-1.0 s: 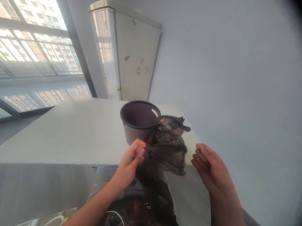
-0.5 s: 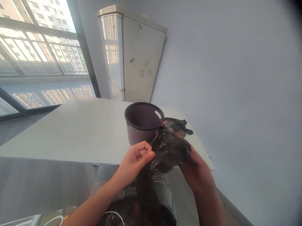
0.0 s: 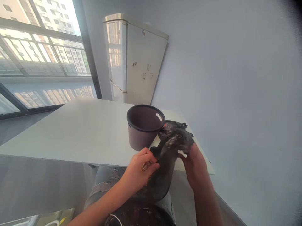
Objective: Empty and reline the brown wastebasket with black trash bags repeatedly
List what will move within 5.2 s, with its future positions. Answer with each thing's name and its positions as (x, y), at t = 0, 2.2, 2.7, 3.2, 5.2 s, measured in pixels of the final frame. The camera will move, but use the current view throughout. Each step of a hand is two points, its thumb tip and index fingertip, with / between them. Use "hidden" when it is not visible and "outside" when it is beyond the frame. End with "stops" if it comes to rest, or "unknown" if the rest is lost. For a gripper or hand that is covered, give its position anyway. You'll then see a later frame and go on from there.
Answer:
empty black trash bag: (168, 158) (119, 109) (98, 130) hidden (143, 125)
left hand: (158, 164)/(154, 170) (140, 174)/(144, 173) (102, 148)/(99, 140) (123, 127)/(124, 114) (133, 146)/(131, 128)

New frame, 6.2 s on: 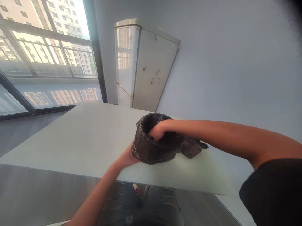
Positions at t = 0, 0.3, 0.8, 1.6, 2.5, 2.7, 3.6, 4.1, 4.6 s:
brown wastebasket: (154, 139) (154, 138) (147, 116) (171, 116) stops
empty black trash bag: (155, 139) (154, 137) (146, 113) (172, 112) stops
black trash bag filled with bottles and cans: (192, 147) (192, 147) (192, 147) (189, 141) (158, 141) (151, 145) (140, 145) (137, 144) (133, 147)
clear water bottle with teal cap: hidden hidden hidden hidden (155, 122) (148, 127) (148, 131) (144, 130) (143, 130)
left hand: (143, 160)/(141, 139) (136, 148)/(139, 141) (124, 146)/(126, 143) (126, 146)/(128, 143) (142, 137)/(143, 135) (135, 138)/(136, 137) (104, 145)/(106, 143) (109, 149)/(110, 145) (109, 152)/(110, 152)
right hand: (149, 135)/(151, 135) (173, 149)/(172, 151) (158, 114)/(155, 115) (198, 130)/(199, 134) (155, 143)/(152, 141) (153, 143)/(148, 139) (156, 133)/(156, 134) (158, 136)/(157, 130) (145, 145)/(145, 146)

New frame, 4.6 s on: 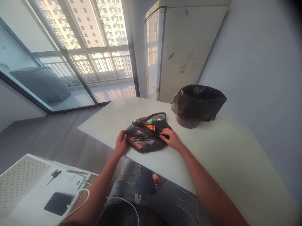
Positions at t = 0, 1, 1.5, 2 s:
clear water bottle with teal cap: (143, 134) (149, 135) (149, 134) (151, 132)
left hand: (127, 134)/(129, 134) (130, 137)/(131, 138) (128, 143)/(128, 137) (128, 144)/(131, 135)
right hand: (160, 135)/(160, 136) (155, 148)/(158, 148) (159, 139)/(162, 131) (161, 140)/(160, 130)

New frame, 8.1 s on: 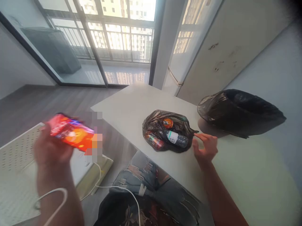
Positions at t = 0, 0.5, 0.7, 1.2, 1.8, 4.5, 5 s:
right hand: (191, 140)/(190, 136) (145, 161)/(145, 144) (146, 163)/(147, 146) (149, 163)/(148, 144) (151, 162)/(147, 143) (146, 173)/(140, 166) (145, 175)/(140, 164)

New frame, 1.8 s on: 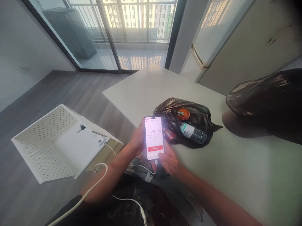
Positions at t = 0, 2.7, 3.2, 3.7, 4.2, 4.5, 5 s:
smartphone with white cable: (154, 137) hidden hidden (84, 153) stops
clear water bottle with teal cap: (191, 132) (191, 132) (191, 132) (191, 132) (187, 128) (184, 131) (234, 139)
right hand: (159, 153)/(156, 132) (152, 163)/(146, 154) (150, 165)/(147, 153) (145, 162)/(144, 157) (188, 131)/(190, 121) (182, 138)/(188, 133) (228, 149)/(216, 138)

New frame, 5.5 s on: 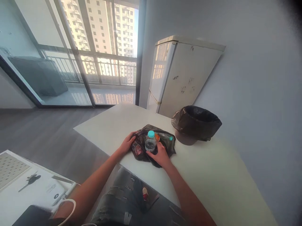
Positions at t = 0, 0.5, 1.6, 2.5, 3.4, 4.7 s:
black trash bag filled with bottles and cans: (152, 144) (153, 145) (152, 151) stops
clear water bottle with teal cap: (151, 144) (150, 140) (159, 139) (126, 113) (132, 114) (132, 113)
clear water bottle with teal cap: (165, 137) (165, 137) (165, 137) hidden (167, 139) (140, 116)
left hand: (136, 136)/(138, 133) (136, 135)/(139, 133) (140, 144)/(140, 135) (131, 118)/(124, 112) (134, 123)/(131, 117) (142, 124)/(137, 117)
right hand: (148, 151)/(152, 142) (148, 153)/(151, 141) (153, 148)/(157, 141) (175, 142)/(169, 141) (170, 141)/(171, 138) (170, 139)/(170, 136)

